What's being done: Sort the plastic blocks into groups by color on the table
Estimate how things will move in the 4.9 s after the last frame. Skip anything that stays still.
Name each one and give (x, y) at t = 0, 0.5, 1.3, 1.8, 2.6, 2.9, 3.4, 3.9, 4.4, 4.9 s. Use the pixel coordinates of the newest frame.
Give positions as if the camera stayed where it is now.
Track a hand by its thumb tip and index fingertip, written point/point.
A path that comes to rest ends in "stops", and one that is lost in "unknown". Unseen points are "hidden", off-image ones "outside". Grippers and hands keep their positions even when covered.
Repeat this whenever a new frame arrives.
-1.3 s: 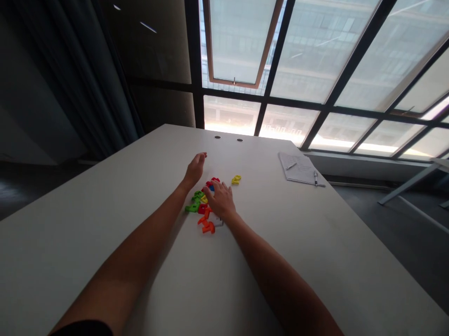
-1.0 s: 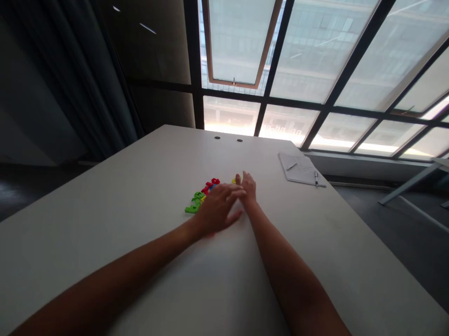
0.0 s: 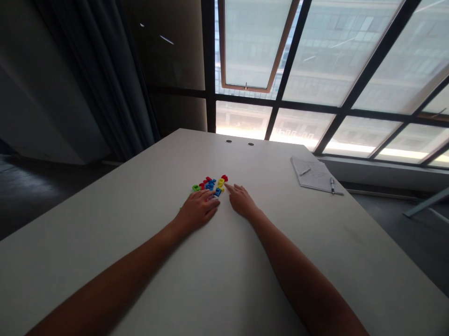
large green block: (196, 188) (181, 208) stops
left hand: (217, 208)/(220, 204) (239, 236)/(245, 229) (238, 233)/(245, 228) (234, 237)/(243, 232) (229, 264)/(240, 252) (228, 261)/(239, 244) (237, 293)/(245, 245) (238, 292)/(245, 244) (237, 289)/(245, 245) (237, 287)/(245, 244)
right hand: (232, 196)/(225, 184) (222, 187)/(220, 175) (230, 194)/(232, 186) (266, 258)/(257, 239) (272, 263)/(275, 234) (268, 263)/(270, 234) (257, 286)/(260, 242) unknown

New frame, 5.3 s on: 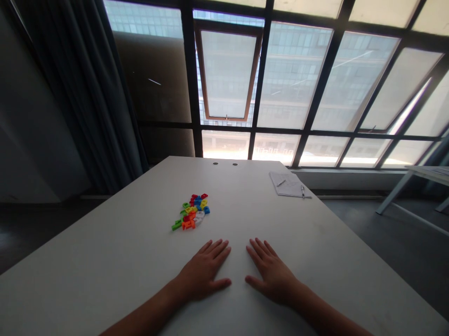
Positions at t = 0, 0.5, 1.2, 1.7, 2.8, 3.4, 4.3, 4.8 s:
small yellow block: (204, 203) (204, 203) (204, 203) (204, 203) hidden (219, 217) (248, 248) (248, 248)
curved red block: (204, 196) (204, 196) (204, 196) (204, 196) hidden hidden (244, 238) (244, 239)
small red block: (194, 197) (194, 197) (194, 197) hidden hidden hidden (233, 234) (231, 236)
rectangular blue block: (207, 210) (207, 210) (207, 210) (207, 210) hidden (225, 222) (255, 258) (253, 256)
large orange block: (189, 225) (189, 225) (189, 225) hidden hidden (203, 240) (229, 287) (230, 293)
white block: (200, 216) (200, 216) (200, 216) (200, 216) hidden (215, 233) (245, 276) (248, 272)

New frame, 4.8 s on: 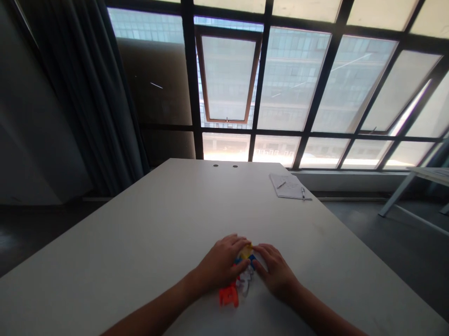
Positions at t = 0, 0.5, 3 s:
small yellow block: (247, 250) (252, 230) (252, 198)
left hand: (250, 266)/(252, 247) outside unknown
right hand: (255, 262)/(250, 250) (259, 250)/(254, 235) (252, 227)/(252, 218)

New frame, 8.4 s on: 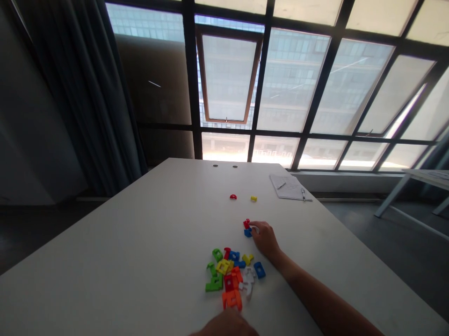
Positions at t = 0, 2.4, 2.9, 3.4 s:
small red block: (247, 223) (234, 200) stops
right hand: (255, 228)/(247, 224) (235, 208)/(230, 203) (250, 211)/(242, 206) (251, 239)/(240, 235)

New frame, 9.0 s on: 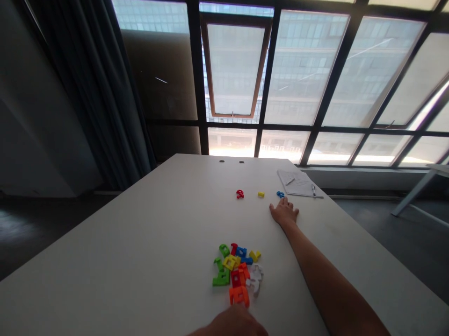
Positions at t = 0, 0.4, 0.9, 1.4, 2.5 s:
notched blue block: (241, 252) (241, 252) (241, 252) (246, 234) (260, 222)
right hand: (272, 204)/(283, 197) (272, 209)/(277, 202) (262, 247)/(254, 242) (255, 250)/(247, 240) (265, 233)/(259, 222)

